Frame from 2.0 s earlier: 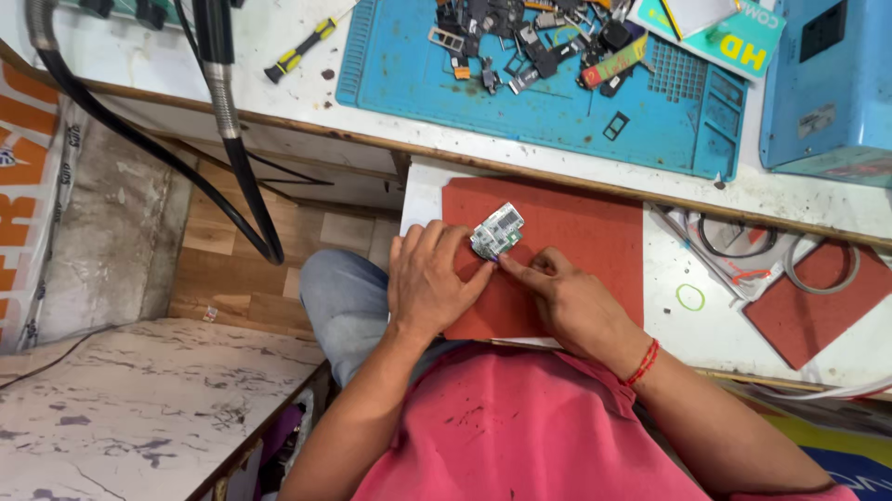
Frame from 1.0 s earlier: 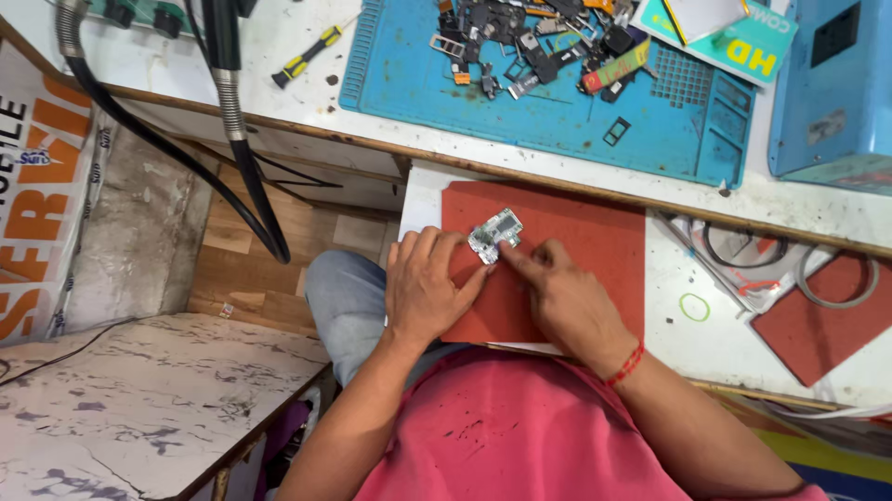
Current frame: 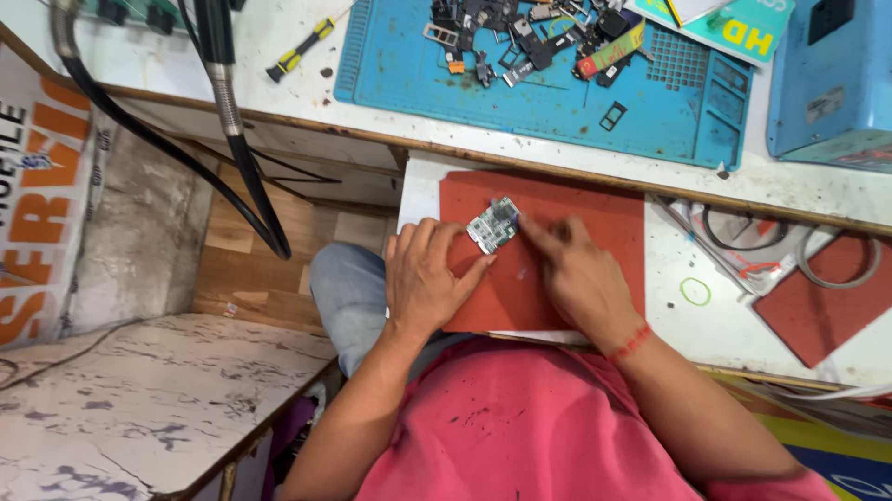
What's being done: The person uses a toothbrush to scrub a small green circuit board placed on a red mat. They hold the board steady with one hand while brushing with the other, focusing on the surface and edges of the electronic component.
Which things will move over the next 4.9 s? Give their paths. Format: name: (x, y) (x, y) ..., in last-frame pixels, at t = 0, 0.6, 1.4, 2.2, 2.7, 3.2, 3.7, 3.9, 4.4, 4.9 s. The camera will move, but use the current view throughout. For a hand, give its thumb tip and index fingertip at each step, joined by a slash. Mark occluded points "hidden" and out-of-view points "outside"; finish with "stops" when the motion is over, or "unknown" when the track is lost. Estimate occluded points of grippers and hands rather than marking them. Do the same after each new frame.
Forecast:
purple and teal toothbrush: (520, 220) (499, 219) (518, 214) (526, 215) (504, 241) (520, 228) (531, 216) (506, 246) (502, 248) (509, 238)
left hand: (490, 261)/(464, 231) (485, 262)/(465, 226) (484, 257)/(466, 220) (492, 251)/(462, 220) (494, 252)/(466, 220) (496, 253)/(468, 224) (497, 255)/(468, 226) (495, 253)/(468, 223) (494, 252)/(470, 217) (487, 270)/(488, 238)
right hand: (550, 265)/(517, 226) (536, 263)/(507, 225) (552, 259)/(520, 224) (556, 264)/(528, 220) (544, 277)/(509, 232) (556, 265)/(516, 228) (565, 259)/(538, 219) (553, 273)/(518, 235) (555, 267)/(515, 234) (559, 267)/(521, 228)

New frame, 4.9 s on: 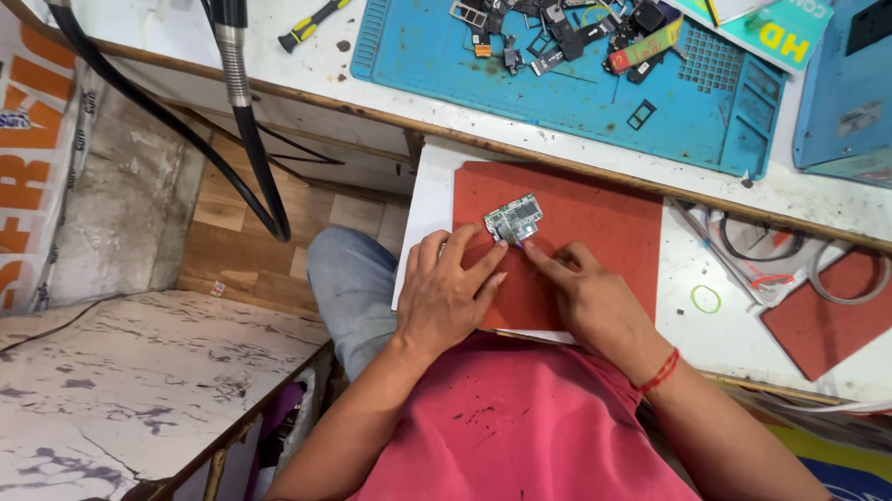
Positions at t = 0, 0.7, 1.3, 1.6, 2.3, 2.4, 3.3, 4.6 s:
purple and teal toothbrush: (520, 244) (540, 229) (519, 246) (543, 217) (540, 226) (535, 242) (521, 243) (517, 241)
left hand: (498, 276)/(501, 243) (508, 265)/(488, 227) (505, 259)/(485, 218) stops

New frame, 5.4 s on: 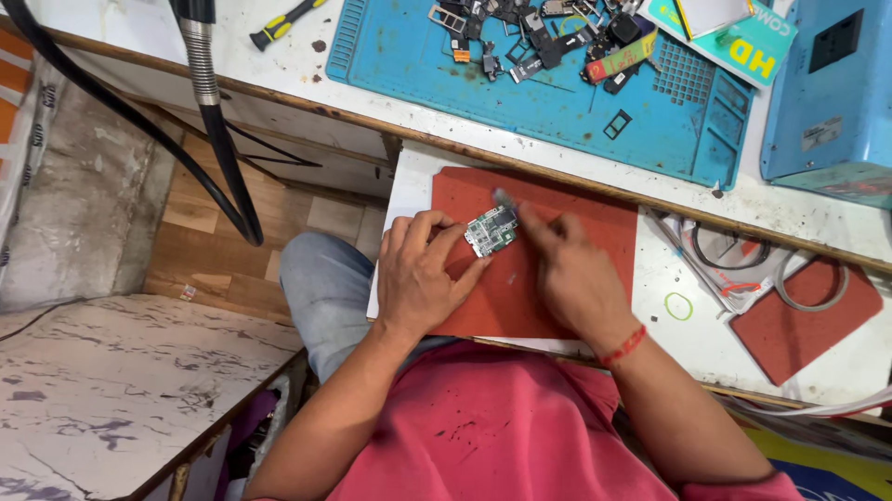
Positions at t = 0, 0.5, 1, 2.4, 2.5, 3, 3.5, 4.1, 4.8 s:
purple and teal toothbrush: (516, 212) (520, 216) (530, 220) (506, 254) (494, 226) (495, 255) (532, 241) (500, 304) (479, 258)
left hand: (483, 262)/(466, 226) (487, 267)/(469, 233) (488, 266)/(468, 232) (487, 260)/(468, 220) (488, 265)/(469, 220) (490, 262)/(471, 211) (493, 266)/(469, 231) (491, 323)/(496, 295) (452, 312)/(462, 266)
right hand: (544, 261)/(513, 216) (545, 263)/(521, 221) (557, 274)/(533, 225) (550, 291)/(511, 241) (541, 280)/(504, 230) (543, 291)/(509, 244) (537, 280)/(533, 242) (524, 289)/(511, 270) (510, 235)/(511, 194)

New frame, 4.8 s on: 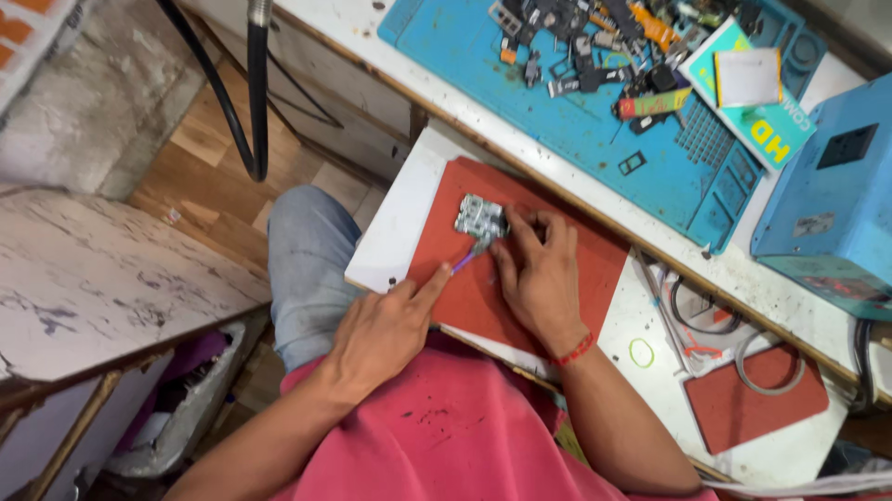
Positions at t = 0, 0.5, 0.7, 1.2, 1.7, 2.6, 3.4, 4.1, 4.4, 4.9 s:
small green circuit board: (481, 218) (478, 227) (480, 228) (484, 233) (480, 229) (474, 227) (474, 233) stops
purple and teal toothbrush: (460, 263) (468, 266) (471, 263) (473, 226) (475, 260) (485, 233) (459, 246) (465, 219) (459, 228) (453, 260)
left hand: (418, 309)/(441, 265) (428, 311)/(449, 266) (425, 309)/(452, 264) (436, 280)/(457, 230) (440, 307)/(464, 256) (451, 285)/(472, 237) (422, 293)/(449, 248) (428, 277)/(449, 228) (423, 287)/(444, 240) (420, 304)/(443, 253)

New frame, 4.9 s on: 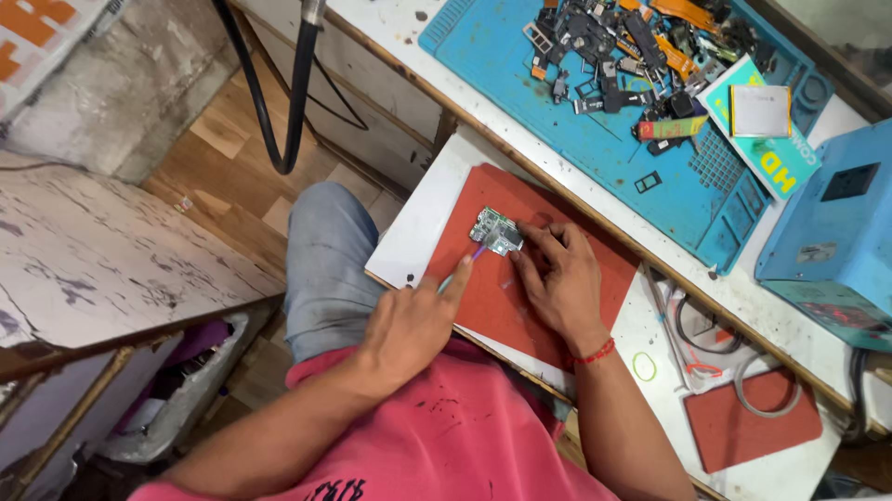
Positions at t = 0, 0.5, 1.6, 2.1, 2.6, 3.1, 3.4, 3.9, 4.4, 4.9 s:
purple and teal toothbrush: (474, 256) (480, 230) (475, 216) (474, 238) (476, 254) (482, 258) (488, 266) (493, 238) (473, 239) (465, 257)
left hand: (438, 297)/(465, 249) (438, 282)/(464, 238) (438, 269)/(461, 224) (434, 286)/(460, 236) (437, 301)/(462, 258) (446, 304)/(473, 261) (452, 302)/(480, 260) (448, 287)/(478, 244) (436, 284)/(466, 243) (423, 298)/(451, 252)

